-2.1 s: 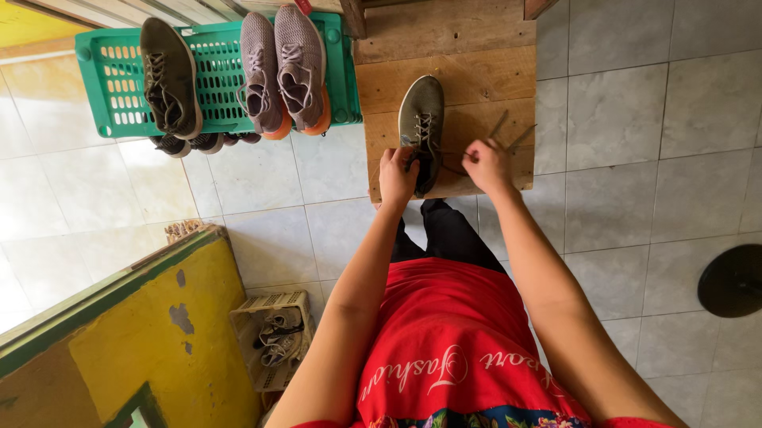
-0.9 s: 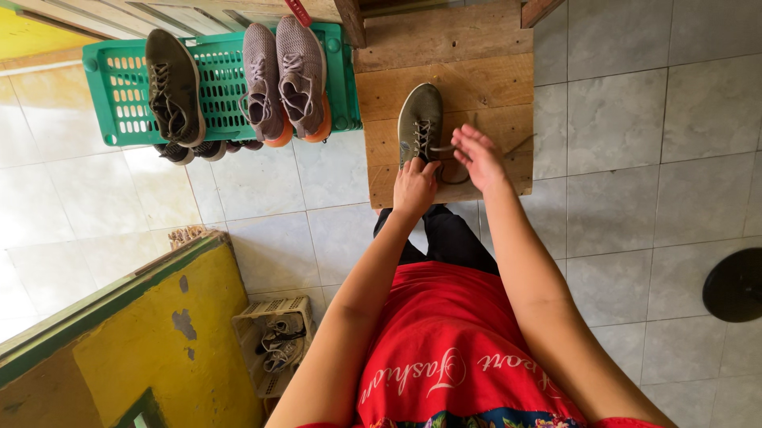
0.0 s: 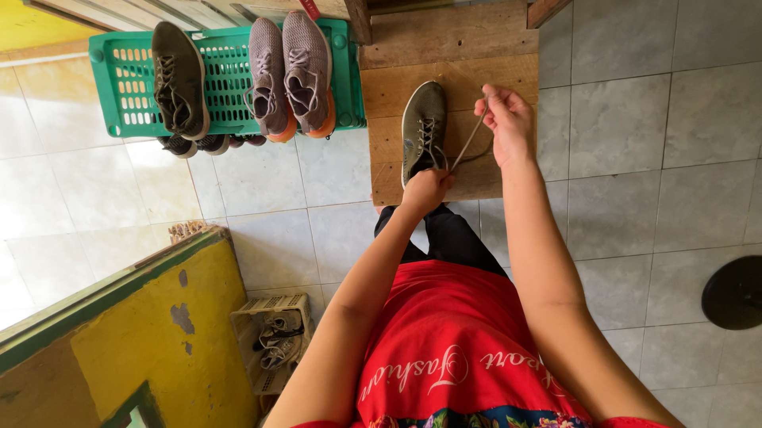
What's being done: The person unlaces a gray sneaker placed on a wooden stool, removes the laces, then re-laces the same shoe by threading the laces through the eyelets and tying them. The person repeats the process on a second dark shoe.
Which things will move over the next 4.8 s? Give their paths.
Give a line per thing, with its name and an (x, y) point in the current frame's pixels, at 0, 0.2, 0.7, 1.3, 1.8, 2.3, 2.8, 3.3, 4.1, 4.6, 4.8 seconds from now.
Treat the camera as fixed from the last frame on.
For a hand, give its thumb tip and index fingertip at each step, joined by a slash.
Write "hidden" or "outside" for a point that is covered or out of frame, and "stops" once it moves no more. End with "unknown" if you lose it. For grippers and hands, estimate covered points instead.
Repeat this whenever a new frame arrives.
olive-gray shoelace: (463, 149) (453, 148) (429, 135) (430, 130) (429, 143) (424, 142) (423, 141) (411, 146) (424, 140) stops
left hand: (452, 178)/(448, 180) (446, 182)/(443, 188) (448, 180)/(447, 179) (443, 179)/(443, 163) (420, 152)/(420, 156) (414, 161)/(408, 153) (410, 159)/(409, 155) (375, 131)/(379, 134) (371, 131)/(375, 134) (404, 156)/(399, 156) (408, 157)/(402, 154)
right hand: (489, 86)/(483, 89) (495, 86)/(484, 89) (438, 153)/(444, 153) (445, 115)/(437, 104) (432, 160)/(435, 155) (425, 164)/(430, 163) (418, 159)/(422, 160) (417, 165)/(429, 150) (449, 169)/(451, 160) stops

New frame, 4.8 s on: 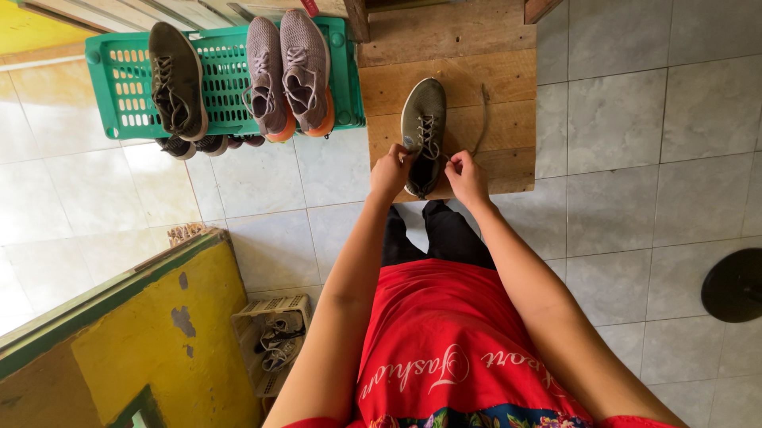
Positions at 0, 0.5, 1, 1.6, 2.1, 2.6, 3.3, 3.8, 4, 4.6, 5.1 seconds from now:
olive-gray sneaker: (424, 134) (424, 134) (424, 134) (424, 134) (428, 131) (426, 134) (434, 130) (436, 129) (440, 127) (422, 154) (126, 150)
olive-gray shoelace: (427, 141) (430, 140) (435, 147) (430, 154) (424, 153) (427, 156) (436, 145) (443, 142) (444, 137) (428, 155) (163, 147)
left hand: (409, 157)/(403, 155) (393, 157)/(386, 159) (420, 158)/(428, 150) (396, 163)/(376, 157) (407, 169)/(409, 172) (398, 176)/(405, 180) (421, 168)/(419, 170) (433, 176)/(434, 176) (439, 170)/(432, 169) (416, 193)/(403, 179) (212, 192)/(204, 179)
right hand: (448, 163)/(454, 162) (499, 160)/(501, 155) (446, 154)/(448, 150) (434, 176)/(445, 168) (418, 194)/(421, 171) (439, 165)/(444, 161) (437, 171)/(440, 167) (451, 174)/(458, 172) (446, 175)/(452, 174) (433, 193)/(444, 188) (224, 177)/(239, 168)

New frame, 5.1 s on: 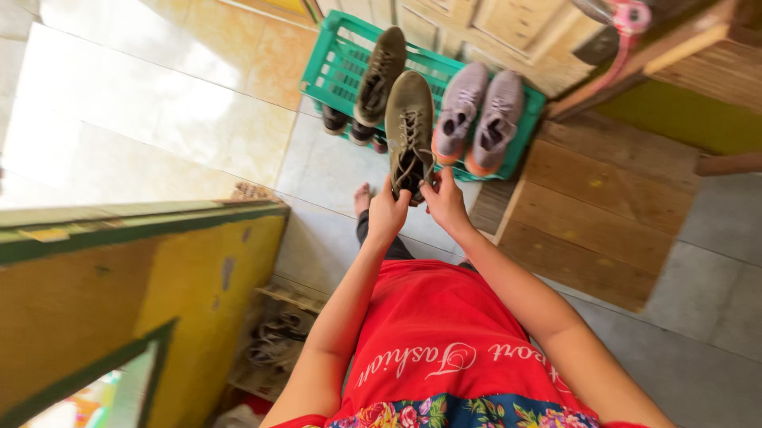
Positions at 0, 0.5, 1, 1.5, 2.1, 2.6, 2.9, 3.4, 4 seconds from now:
olive-gray sneaker: (410, 133) (342, 57) (360, 53) (355, 64) stops
olive-gray sneaker: (380, 76) (396, 76) (396, 68) (387, 74) stops
olive-gray shoelace: (411, 140) (345, 59) (359, 65) stops
black sneaker: (335, 120) (335, 120) (335, 120) (335, 120) (344, 125) (342, 141) (337, 139) (342, 138) (345, 128)
black shoelace: hidden hidden hidden hidden hidden (399, 140) (400, 147) (396, 149) (397, 160)
left hand: (405, 189)/(396, 175) (337, 100)/(334, 102) (361, 102)/(351, 95) (350, 151)/(352, 152) (351, 145)/(350, 140) (344, 155)/(341, 158) (338, 158)/(338, 161) (346, 152)/(344, 156) (391, 168)/(397, 175)
right hand: (421, 182)/(433, 180) (382, 113)/(407, 107) (386, 122)/(392, 116) (377, 167)/(380, 163) (353, 147)/(362, 138) (368, 162)/(374, 154) (403, 145)/(409, 144) (411, 164)/(412, 161) (409, 168)/(407, 165)

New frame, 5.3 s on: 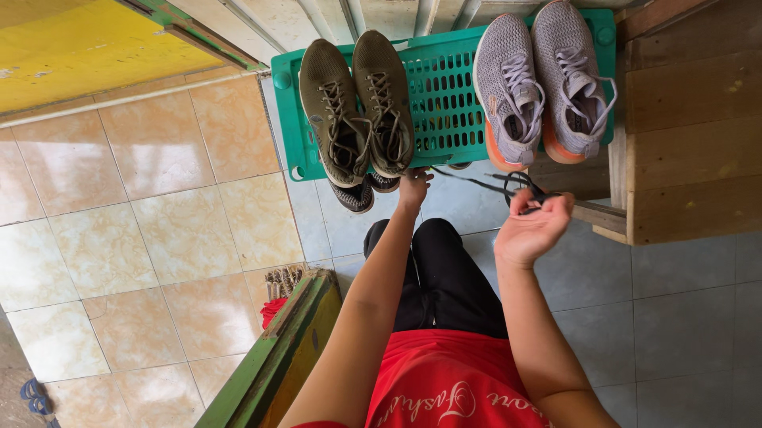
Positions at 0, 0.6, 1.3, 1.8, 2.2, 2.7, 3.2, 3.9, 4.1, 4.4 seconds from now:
black sneaker: (354, 196) (354, 196) (354, 196) (354, 196) (366, 192) (374, 211) (512, 239) (669, 176) (673, 156) (654, 139)
black shoelace: (500, 185) (438, 206) (404, 236) (439, 214) (407, 213) (403, 207) (528, 252) outside outside outside
left hand: (423, 173)/(423, 163) (428, 195)/(437, 194) (385, 198)/(387, 216) (440, 242)/(445, 246) (369, 186)/(350, 200) (380, 231)/(380, 248) (475, 244)/(459, 240) (615, 184)/(585, 174) (614, 173)/(583, 172) (596, 166)/(572, 162)
right hand: (563, 199)/(551, 212) (440, 190)/(441, 201) (411, 230)/(414, 248) (437, 206)/(427, 221) (399, 210)/(404, 218) (388, 213)/(409, 214) (508, 254)/(518, 250) outside outside outside

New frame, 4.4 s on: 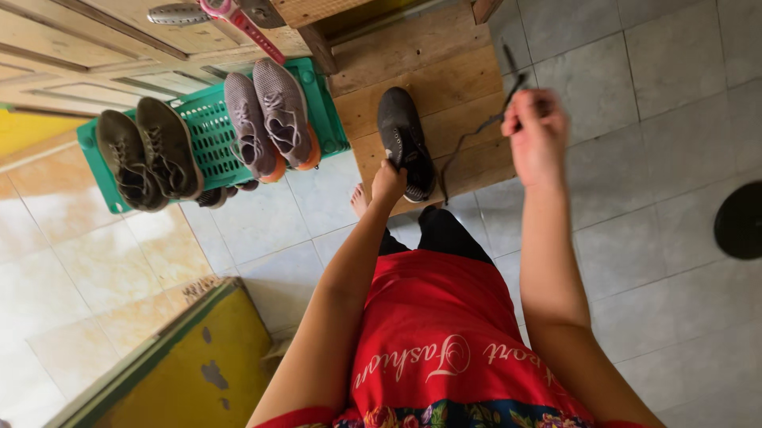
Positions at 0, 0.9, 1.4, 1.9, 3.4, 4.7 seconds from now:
black sneaker: (406, 143) (418, 122) (418, 122) (410, 121) (405, 144) (401, 142)
black shoelace: (494, 120) (450, 131) (460, 116) (460, 109) (464, 126) (460, 120)
left hand: (402, 168)/(389, 167) (397, 172)/(395, 172) (393, 164)/(394, 162) (438, 148)/(438, 147) (405, 140)/(403, 135) (400, 128)/(394, 121)
right hand: (527, 101)/(523, 102) (451, 146)/(455, 142) (458, 163)/(472, 153) (445, 129)/(449, 127) (418, 128)/(417, 129) (406, 131)/(405, 124)

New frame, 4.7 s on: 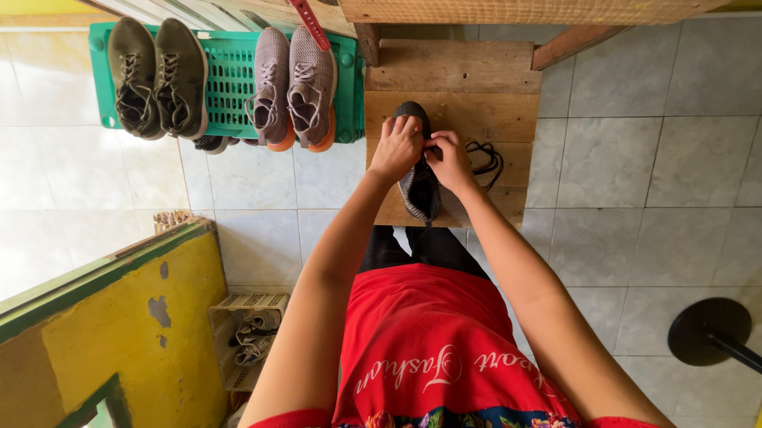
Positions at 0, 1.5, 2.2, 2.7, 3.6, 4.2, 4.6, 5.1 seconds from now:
black shoelace: (483, 159) (479, 166) (477, 165) (478, 163) (474, 167) (468, 163) (466, 156) (464, 142)
left hand: (420, 147)/(417, 138) (412, 163)/(412, 151) (413, 150)/(412, 149) (389, 120)/(387, 122) (397, 149)/(392, 137) (372, 131)/(370, 135) (409, 148)/(404, 151) (392, 144)/(381, 139)
right hand: (426, 151)/(427, 144) (420, 156)/(425, 156) (423, 153)/(426, 153) (430, 178)/(448, 163) (439, 184)/(452, 173) (446, 183)/(454, 172) (445, 172)/(446, 166) (513, 115)/(512, 119)

